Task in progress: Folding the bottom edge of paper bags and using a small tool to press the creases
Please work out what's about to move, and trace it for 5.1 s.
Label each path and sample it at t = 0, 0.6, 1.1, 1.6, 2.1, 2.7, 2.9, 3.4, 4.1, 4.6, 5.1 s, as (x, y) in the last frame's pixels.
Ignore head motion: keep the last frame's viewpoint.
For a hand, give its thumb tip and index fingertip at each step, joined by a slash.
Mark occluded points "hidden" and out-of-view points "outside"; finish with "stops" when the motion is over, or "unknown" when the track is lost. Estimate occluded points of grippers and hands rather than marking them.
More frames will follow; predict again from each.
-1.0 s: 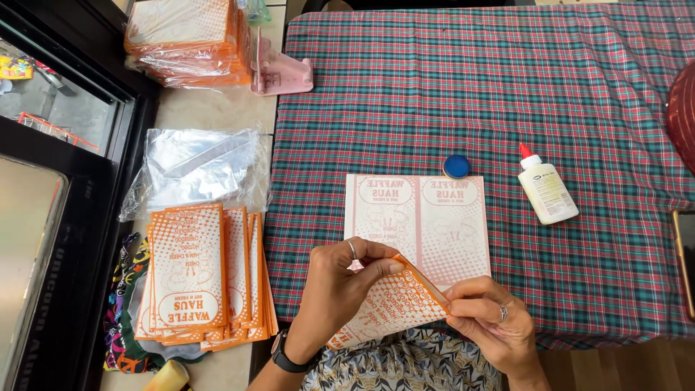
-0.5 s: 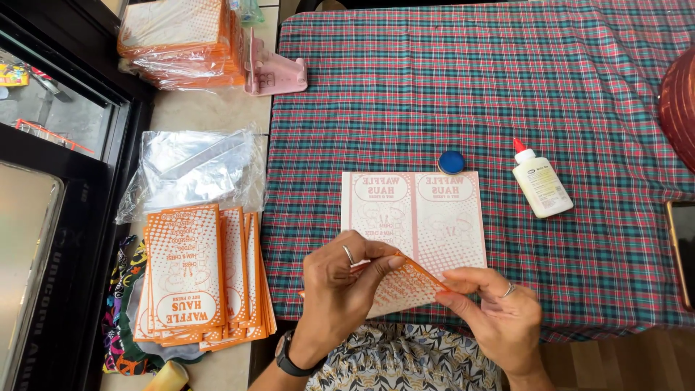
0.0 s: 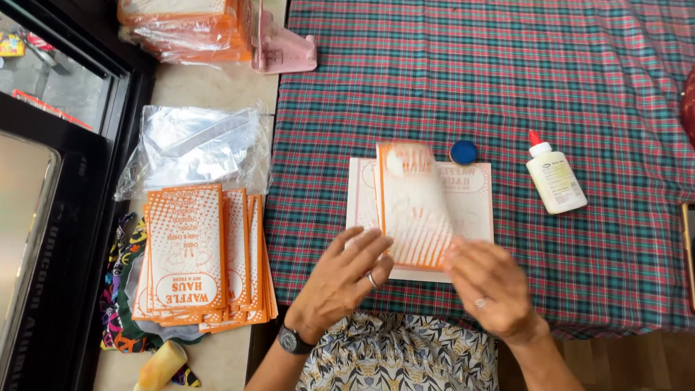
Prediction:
orange and white Waffle Haus paper bag: (415, 206) (410, 227) (410, 225) (410, 225) (409, 223) (410, 226) (409, 222) (410, 225) (408, 216) (409, 222) (410, 225)
small round blue lid: (464, 152) (464, 152) (464, 152) (460, 152) (425, 268) (440, 241) (439, 198) (424, 253) (438, 262) (474, 271) (507, 268)
left hand: (386, 267)/(392, 261) (390, 287)/(390, 274) (390, 269)/(396, 254) (390, 269)/(396, 252) (391, 272)/(392, 252) (390, 272)/(393, 251) (392, 272)/(393, 250) (397, 277)/(394, 234) (394, 272)/(382, 218) (396, 276)/(387, 223) (397, 277)/(393, 231)
right hand: (445, 271)/(448, 265) (434, 283)/(427, 280) (434, 282)/(426, 278) (455, 166)/(467, 160) (417, 281)/(419, 263) (428, 242)/(435, 227) (425, 199)/(433, 187) (414, 251)/(420, 233) (424, 270)/(429, 254) (458, 273)/(465, 258) (485, 265)/(495, 253)

